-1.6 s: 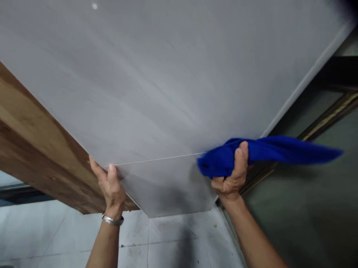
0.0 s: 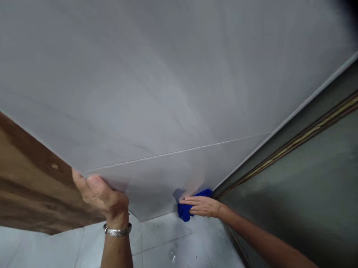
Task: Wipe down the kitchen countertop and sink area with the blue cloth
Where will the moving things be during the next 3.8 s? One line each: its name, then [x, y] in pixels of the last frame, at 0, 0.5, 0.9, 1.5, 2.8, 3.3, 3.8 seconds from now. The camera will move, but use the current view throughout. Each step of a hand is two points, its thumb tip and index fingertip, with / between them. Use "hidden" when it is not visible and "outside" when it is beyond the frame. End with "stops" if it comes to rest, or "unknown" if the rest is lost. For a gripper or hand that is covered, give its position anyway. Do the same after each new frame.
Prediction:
blue cloth: [184, 188] [235, 151] [247, 120] [212, 188] [238, 220] outside [232, 201]
left hand: [92, 177]/[74, 157] [83, 182]/[81, 158] [55, 193]/[87, 154] [80, 179]/[85, 155] unknown

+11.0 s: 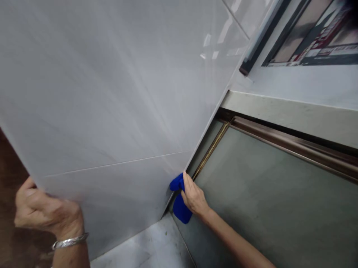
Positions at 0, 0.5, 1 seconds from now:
blue cloth: [181, 199] [207, 175] [184, 227]
left hand: [32, 196]/[44, 175] [33, 195]/[47, 175] [33, 196]/[53, 185]
right hand: [185, 188]/[184, 173] [210, 171]/[208, 155] [182, 219]/[176, 209]

